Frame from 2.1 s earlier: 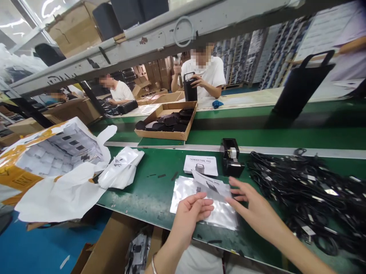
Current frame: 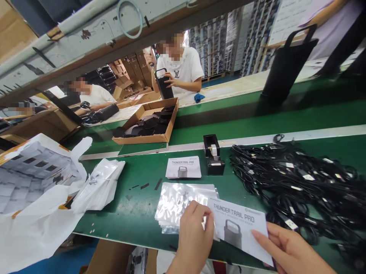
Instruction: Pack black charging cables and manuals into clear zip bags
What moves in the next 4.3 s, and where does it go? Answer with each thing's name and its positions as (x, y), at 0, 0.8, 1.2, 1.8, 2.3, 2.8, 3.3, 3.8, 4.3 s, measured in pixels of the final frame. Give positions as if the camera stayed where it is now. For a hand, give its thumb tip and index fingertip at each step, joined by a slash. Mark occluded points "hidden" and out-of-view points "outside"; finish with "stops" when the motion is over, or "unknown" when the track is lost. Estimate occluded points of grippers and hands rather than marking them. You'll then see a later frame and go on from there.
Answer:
white Thunder Trail Pro manual: (239, 228) (180, 209) (178, 210) (179, 209) (161, 203) (194, 221) (195, 206) (197, 199) (193, 198)
clear zip bag: (184, 204) (195, 214) (194, 217) (193, 215) (162, 205) (194, 222) (194, 210) (197, 204) (193, 202)
coiled black charging cable: hidden hidden (227, 207) (203, 208) (159, 206) (187, 240) (193, 217) (196, 215) (193, 216)
left hand: (207, 215)/(213, 218) (211, 213)/(216, 219) (209, 209)/(212, 213) (210, 213)/(214, 219) (148, 184)/(154, 170) (187, 204)/(189, 208) (180, 189)/(186, 188) (188, 188)/(188, 195) (185, 188)/(185, 185)
right hand: (243, 234)/(241, 236) (265, 200)/(268, 203) (238, 211)/(233, 210) (213, 209)/(209, 212) (161, 191)/(166, 193) (213, 203)/(215, 202) (211, 185)/(205, 188) (222, 166)/(217, 166) (211, 162)/(212, 170)

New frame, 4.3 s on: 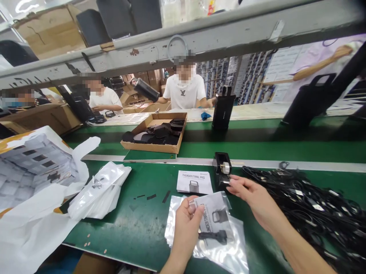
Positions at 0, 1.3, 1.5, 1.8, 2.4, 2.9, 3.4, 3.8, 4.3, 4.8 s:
white Thunder Trail Pro manual: (194, 182) (191, 181) (190, 182) (191, 182) (206, 187) (252, 221) (259, 230) (241, 233) (204, 222) (191, 221)
clear zip bag: hidden (211, 232) (211, 232) (211, 232) (211, 232) (211, 232) (207, 226) (204, 224) (213, 227) (207, 224)
right hand: (229, 180)/(228, 187) (199, 194)/(196, 189) (198, 190)/(196, 185) (199, 193)/(197, 186) (224, 198)/(220, 184) (278, 237)/(274, 238) (287, 248)/(287, 252) (262, 248)/(266, 262) (230, 240)/(234, 252) (267, 201)/(269, 203)

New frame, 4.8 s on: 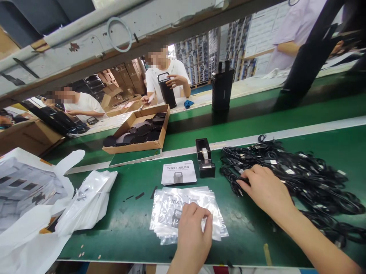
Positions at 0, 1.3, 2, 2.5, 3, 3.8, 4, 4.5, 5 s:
white Thunder Trail Pro manual: (178, 211) (158, 208) (189, 209) (193, 209) (197, 212) (188, 203) (188, 202) (184, 206) outside
clear zip bag: (188, 212) (143, 218) (181, 216) (185, 214) (189, 215) (180, 207) (181, 208) (180, 210) outside
coiled black charging cable: (241, 183) (158, 207) (175, 208) (180, 214) (184, 225) (179, 220) (178, 214) (179, 218) hidden
left hand: (206, 216)/(212, 220) (141, 184)/(149, 178) (171, 193)/(178, 192) (177, 195)/(179, 196) (185, 191)/(185, 193) (174, 185)/(170, 180) (177, 188)/(173, 181) (167, 192)/(159, 187) outside/(91, 265)
right hand: (245, 177)/(248, 179) (152, 188)/(160, 197) (199, 211)/(194, 177) (201, 188)/(197, 192) (214, 173)/(205, 169) (206, 186)/(210, 193) (193, 210)/(201, 224) (191, 206)/(206, 221) (182, 182)/(183, 178)

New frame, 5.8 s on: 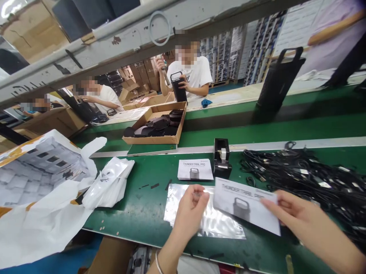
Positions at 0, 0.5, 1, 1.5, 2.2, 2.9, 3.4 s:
white Thunder Trail Pro manual: (246, 205) (255, 212) (264, 220) (250, 229) (248, 220) (244, 223) (194, 209)
clear zip bag: (203, 213) (202, 209) (201, 209) (199, 207) (198, 207) (198, 206) (200, 209)
left hand: (208, 193)/(206, 192) (217, 207)/(221, 212) (217, 208)/(220, 212) (220, 214)/(224, 217) (226, 225)/(218, 196) (217, 214)/(221, 219) (222, 212)/(227, 217)

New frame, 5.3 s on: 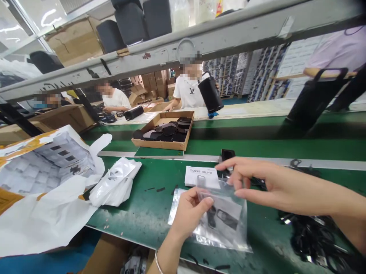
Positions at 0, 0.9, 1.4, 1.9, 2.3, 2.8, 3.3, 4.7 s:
white Thunder Trail Pro manual: (222, 215) (235, 219) (231, 214) (221, 210) (220, 206) (220, 219) hidden hidden
clear zip bag: (221, 217) (234, 220) (229, 215) (220, 210) (218, 207) (219, 219) hidden hidden
coiled black charging cable: (212, 215) (229, 226) (226, 222) (215, 215) (213, 214) (219, 227) hidden hidden
white Thunder Trail Pro manual: (202, 177) (202, 177) (202, 177) (202, 177) (202, 177) (202, 177) (198, 178) (286, 243)
left hand: (213, 198)/(212, 197) (213, 197)/(216, 199) (217, 193)/(218, 198) (207, 190)/(210, 193) (205, 190)/(207, 196) (206, 194)/(207, 201) unknown
right hand: (234, 182)/(229, 176) (238, 193)/(232, 196) (244, 178)/(238, 177) (231, 172)/(231, 179) (233, 199)/(234, 209) (218, 204)/(236, 222) (206, 188)/(200, 181) (295, 232)/(292, 240)

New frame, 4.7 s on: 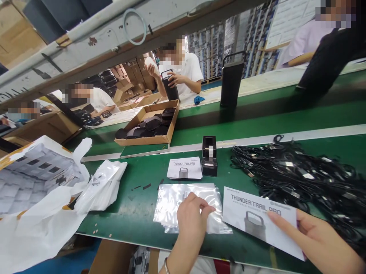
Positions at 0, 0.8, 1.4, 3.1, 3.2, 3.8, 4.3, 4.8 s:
white Thunder Trail Pro manual: (261, 221) (242, 219) (239, 226) (174, 199) (175, 201) (170, 204) (163, 198) (202, 216)
clear zip bag: (190, 207) (187, 207) (185, 207) (191, 206) (191, 209) (185, 209) (155, 203) (197, 220)
coiled black charging cable: hidden hidden hidden hidden (221, 204) (193, 211) (155, 204) (199, 229)
left hand: (211, 207)/(211, 211) (205, 209)/(210, 214) (204, 213)/(208, 216) (200, 203)/(203, 207) (198, 201)/(200, 205) (199, 203)/(203, 208) (149, 179)/(159, 175) (183, 193)/(186, 201)
right hand: (266, 211)/(266, 218) (247, 213)/(244, 213) (239, 217)/(238, 222) unknown

